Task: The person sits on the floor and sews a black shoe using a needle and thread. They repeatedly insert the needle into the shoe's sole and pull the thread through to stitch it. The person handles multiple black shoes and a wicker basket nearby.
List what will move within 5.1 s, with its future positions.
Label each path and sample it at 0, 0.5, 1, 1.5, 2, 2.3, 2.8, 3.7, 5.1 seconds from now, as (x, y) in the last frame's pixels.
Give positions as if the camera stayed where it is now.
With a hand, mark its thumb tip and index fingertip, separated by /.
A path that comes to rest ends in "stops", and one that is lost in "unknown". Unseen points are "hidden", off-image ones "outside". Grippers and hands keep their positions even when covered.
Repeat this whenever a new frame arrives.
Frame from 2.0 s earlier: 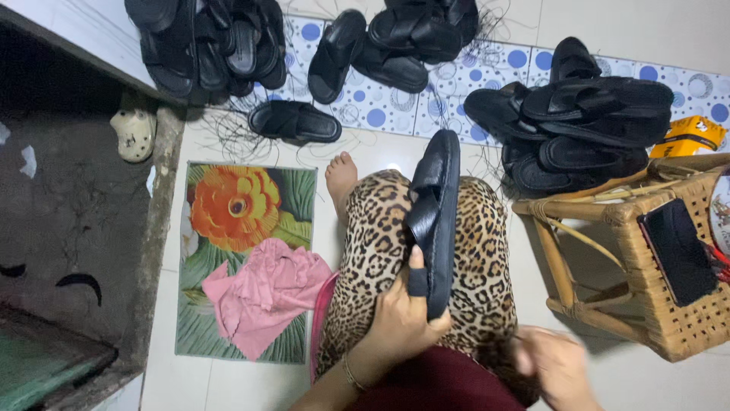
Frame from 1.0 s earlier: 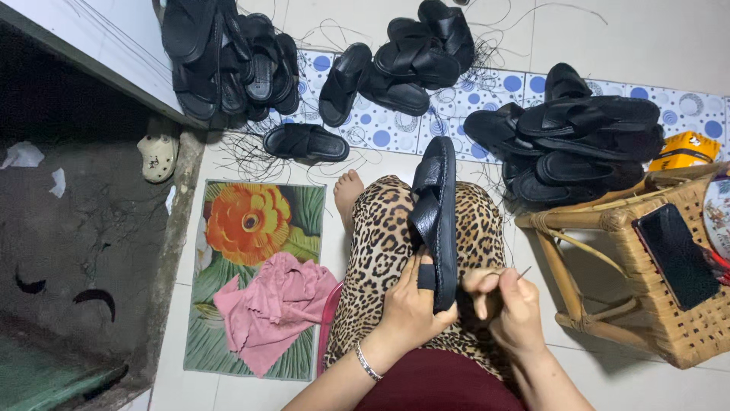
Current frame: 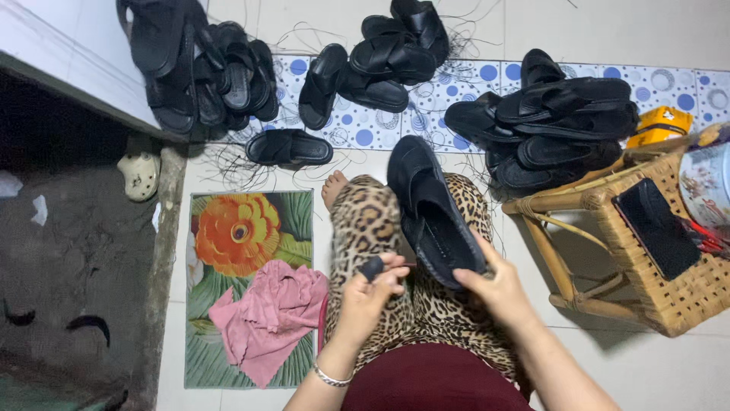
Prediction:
black cross-strap sandal: (435, 212) (437, 232) (445, 217) (461, 207) (458, 209) (460, 209) (465, 202) (471, 213) outside
left hand: (393, 278)/(394, 255) (358, 232)/(370, 224) (429, 256)/(378, 227) (427, 256)/(392, 206) (425, 258)/(386, 212) (424, 259)/(387, 211) (418, 258)/(386, 210) (422, 262)/(391, 216) (346, 210)/(345, 207)
right hand: (455, 274)/(470, 230) (493, 272)/(477, 239) (469, 284)/(474, 238) (475, 292)/(474, 241) (498, 259)/(474, 239) (502, 254)/(469, 241) (467, 274)/(463, 242) (476, 262)/(466, 240) (492, 281)/(487, 268)

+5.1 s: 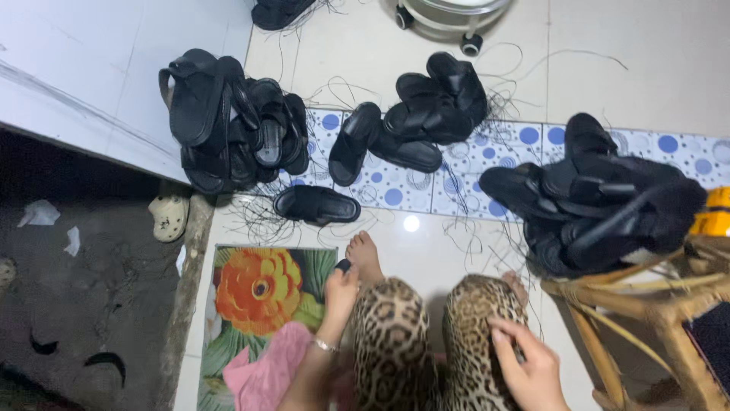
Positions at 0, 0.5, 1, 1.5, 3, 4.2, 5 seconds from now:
black slide sandal: (317, 205) (317, 205) (323, 303) (455, 317) (445, 307) (449, 299) (445, 300)
sewing awl needle: hidden hidden hidden hidden (527, 314) (497, 305) (464, 302)
left hand: (352, 267)/(352, 264) (299, 234)/(291, 226) (301, 274)/(297, 297) (472, 378)/(452, 388) (242, 329)/(223, 336) (467, 320)/(450, 251) (452, 308)/(436, 302)
right hand: (497, 335)/(491, 321) (516, 367)/(508, 352) (506, 331)/(500, 318) (463, 329)/(470, 274) (497, 311)/(504, 275) (511, 328)/(474, 295) (470, 311)/(466, 288)

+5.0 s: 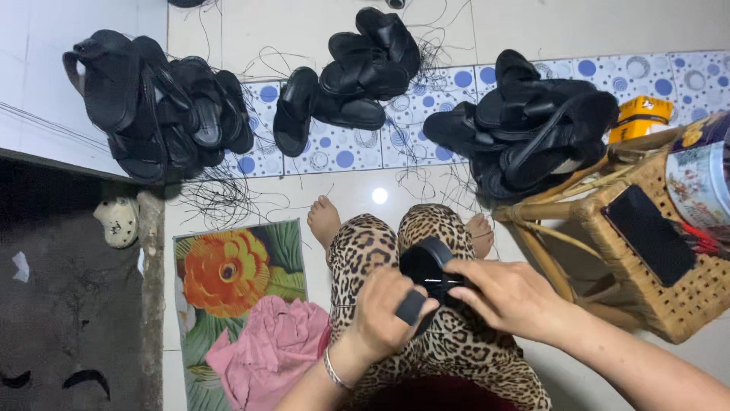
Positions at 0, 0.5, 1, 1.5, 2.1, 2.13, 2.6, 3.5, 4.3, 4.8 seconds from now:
sewing awl needle: (447, 282) (451, 276) (452, 275) (451, 276) (505, 285) (487, 301) (503, 302) (621, 277) (489, 295) (488, 277)
black sewing thread: hidden hidden hidden hidden hidden hidden (447, 280) (502, 271) (443, 287) (428, 273)
left hand: (436, 298)/(417, 289) (425, 291)/(418, 295) (420, 293)/(412, 311) (432, 288)/(431, 266) (438, 285)/(425, 258) (438, 284)/(425, 261) (424, 272)/(392, 292) (315, 253)/(324, 271) (423, 284)/(409, 272) (417, 273)/(407, 280)
right hand: (454, 291)/(449, 266) (456, 290)/(448, 263) (455, 288)/(449, 261) (458, 286)/(451, 265) (494, 286)/(479, 280) (489, 286)/(477, 288) (478, 297)/(475, 304) (588, 263)/(570, 259) (457, 285)/(480, 300) (452, 270)/(475, 288)

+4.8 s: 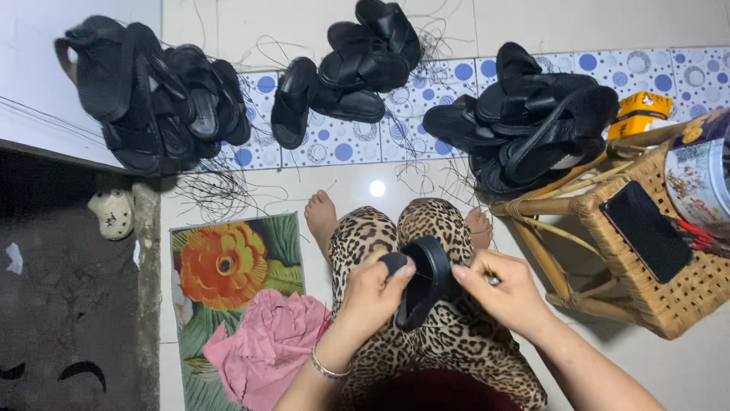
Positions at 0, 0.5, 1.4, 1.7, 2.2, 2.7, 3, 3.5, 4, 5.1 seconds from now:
sewing awl needle: (490, 279) (485, 281) (457, 276) (449, 272) (458, 278) (542, 288) (505, 308) (503, 311) (469, 302) (490, 285)
black sewing thread: (431, 274) (322, 272) hidden hidden hidden (482, 282) (463, 292) (455, 278) (428, 288) (468, 254)
left hand: (420, 273)/(409, 281) (268, 253)/(259, 266) (443, 292)/(423, 237) (439, 293)/(420, 250) (420, 279)/(427, 270) (409, 270)/(417, 244) (424, 277)/(428, 250) (426, 268)/(401, 288) (418, 285)/(406, 296) (395, 288)/(395, 286)
right hand: (455, 272)/(477, 290) (494, 297)/(469, 266) (477, 289)/(454, 274) (456, 279)/(454, 271) (460, 293)/(453, 266) (543, 296)/(513, 246) (493, 270)/(502, 291) (486, 281)/(488, 296) (441, 299)/(431, 283) (526, 239)/(525, 222)

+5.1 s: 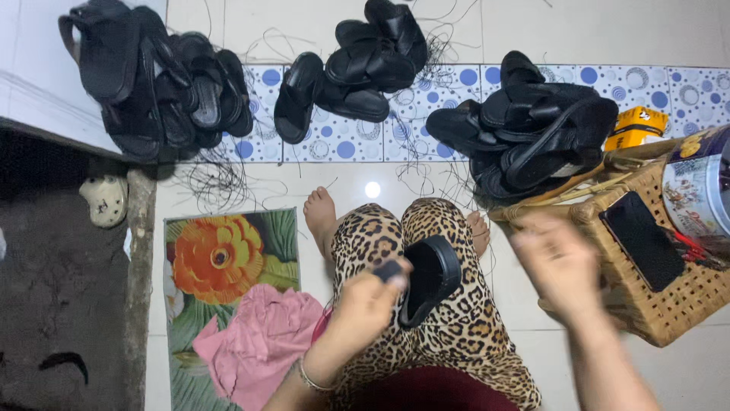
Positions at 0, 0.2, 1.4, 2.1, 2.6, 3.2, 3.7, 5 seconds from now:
black slide sandal: (430, 280) (430, 280) (430, 280) (435, 274) (431, 267) (437, 264) (438, 265) (439, 272)
sewing awl needle: (495, 285) (499, 282) (513, 255) (475, 272) (465, 266) (470, 269) (471, 267) (516, 294)
black sewing thread: (473, 253) (463, 291) (346, 258) hidden hidden hidden hidden (467, 268)
left hand: (400, 284)/(399, 282) (447, 325)/(451, 313) (302, 236)/(302, 243) (447, 288)/(431, 241) (450, 282)/(432, 234) (446, 293)/(442, 289) (453, 306)/(446, 311) (434, 270)/(432, 236)
right hand: (531, 241)/(530, 224) (470, 282)/(475, 286) (505, 267)/(490, 220) (492, 291)/(458, 267) (473, 275)/(460, 268) (474, 276)/(483, 269) (473, 276)/(474, 265) (499, 278)/(487, 278)

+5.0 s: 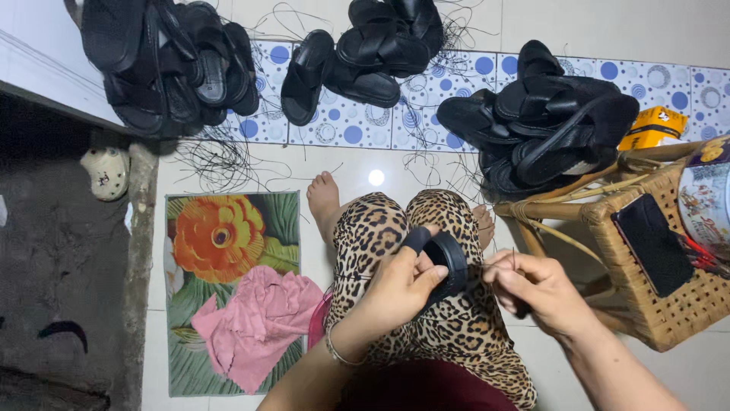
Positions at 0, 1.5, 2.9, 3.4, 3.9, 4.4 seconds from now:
sewing awl needle: (519, 295) (515, 281) (507, 263) (475, 267) (464, 253) (469, 262)
black sewing thread: (470, 266) (463, 276) (355, 252) hidden hidden hidden
left hand: (437, 266)/(437, 231) (436, 284)/(446, 258) (299, 235)/(294, 245) (449, 283)/(430, 233) (455, 275)/(434, 232) (440, 272)/(427, 278)
right hand: (503, 277)/(490, 276) (478, 278)/(481, 283) (505, 276)/(477, 240) (496, 282)/(464, 262) (476, 271)/(477, 258) (478, 274)/(468, 253)

